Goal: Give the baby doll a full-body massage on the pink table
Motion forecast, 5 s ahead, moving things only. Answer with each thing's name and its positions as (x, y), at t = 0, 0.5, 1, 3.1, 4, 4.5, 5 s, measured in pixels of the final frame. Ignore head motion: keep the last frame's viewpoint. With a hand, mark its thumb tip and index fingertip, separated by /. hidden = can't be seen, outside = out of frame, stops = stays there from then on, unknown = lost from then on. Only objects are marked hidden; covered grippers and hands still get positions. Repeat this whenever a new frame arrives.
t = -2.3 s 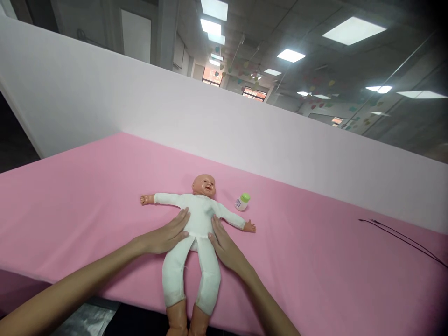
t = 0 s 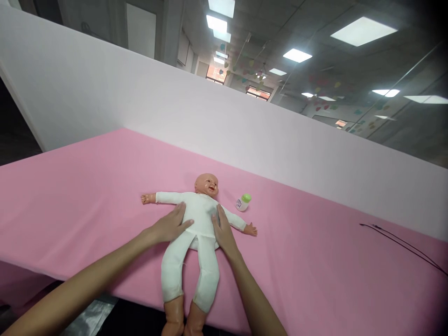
right hand: (213, 213)/(216, 204) (245, 219)/(248, 229) (255, 210)/(254, 214) (248, 202)/(247, 209) (249, 205)/(249, 211) (225, 202)/(227, 211) (247, 202)/(246, 209)

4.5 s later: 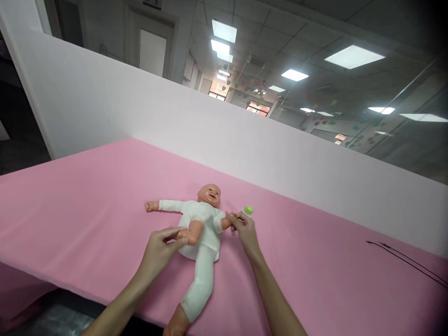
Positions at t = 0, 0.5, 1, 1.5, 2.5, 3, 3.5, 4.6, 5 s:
left hand: (189, 240)/(189, 234) (162, 289)/(167, 279) (187, 252)/(189, 246) (169, 279)/(173, 267) (175, 273)/(176, 267) (181, 241)/(182, 240) (162, 309)/(165, 299) (160, 241)/(160, 237) (160, 209)/(153, 211)
right hand: (228, 214)/(230, 222) (249, 214)/(249, 221) (235, 210)/(237, 220) (246, 213)/(246, 220) (240, 216)/(240, 222) (242, 214)/(241, 219) (251, 219)/(251, 223) (250, 240)/(249, 239) (198, 318)/(211, 296)

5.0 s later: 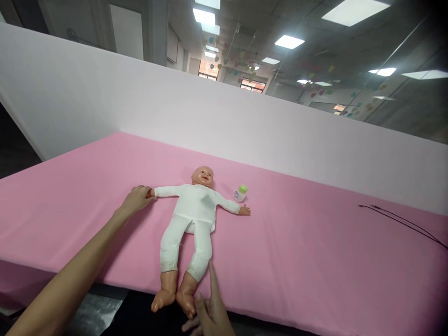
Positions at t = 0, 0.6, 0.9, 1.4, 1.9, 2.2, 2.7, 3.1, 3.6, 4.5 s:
left hand: (156, 198)/(150, 200) (167, 175)/(164, 177) (192, 187)/(189, 186) (163, 175)/(161, 179) (191, 193)/(189, 190) (182, 184)/(178, 184) (177, 179)/(173, 180) (189, 191)/(186, 190) (173, 177)/(171, 179) (166, 175)/(163, 180)
right hand: (198, 284)/(212, 267) (229, 279)/(227, 264) (209, 208)/(206, 207) (225, 277)/(222, 260) (209, 212)/(206, 207) (213, 227)/(209, 218) (226, 249)/(219, 237) (210, 205)/(208, 203) (230, 257)/(220, 245) (226, 273)/(216, 261)

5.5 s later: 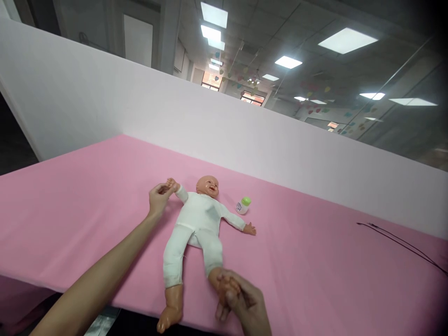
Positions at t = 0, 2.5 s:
left hand: (176, 187)/(172, 189) (166, 187)/(161, 180)
right hand: (225, 287)/(215, 273) (251, 321)/(235, 305)

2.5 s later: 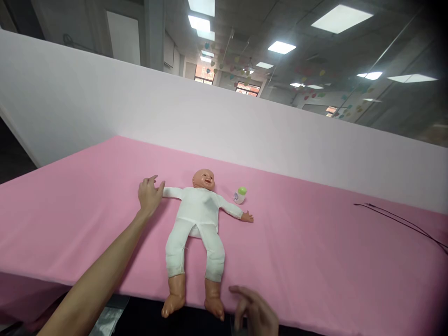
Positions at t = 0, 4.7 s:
left hand: (163, 182)/(158, 176) (182, 198)/(184, 202)
right hand: (248, 296)/(233, 284) (216, 201)/(212, 203)

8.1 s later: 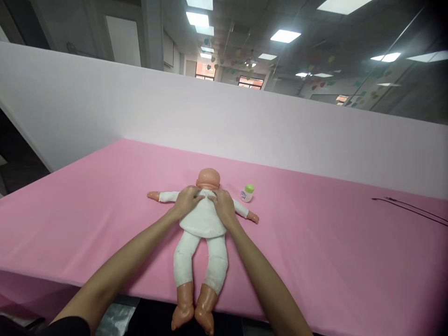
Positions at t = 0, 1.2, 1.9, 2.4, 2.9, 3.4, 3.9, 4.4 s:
left hand: (203, 195)/(202, 194) (201, 211)/(201, 216) (199, 221)/(199, 229) (198, 234)/(200, 238) (206, 216)/(202, 219) (201, 196)/(201, 197) (202, 203)/(201, 207) (201, 207)/(201, 210)
right hand: (213, 194)/(211, 194) (211, 212)/(210, 218) (208, 221)/(205, 226) (211, 234)/(204, 239) unknown

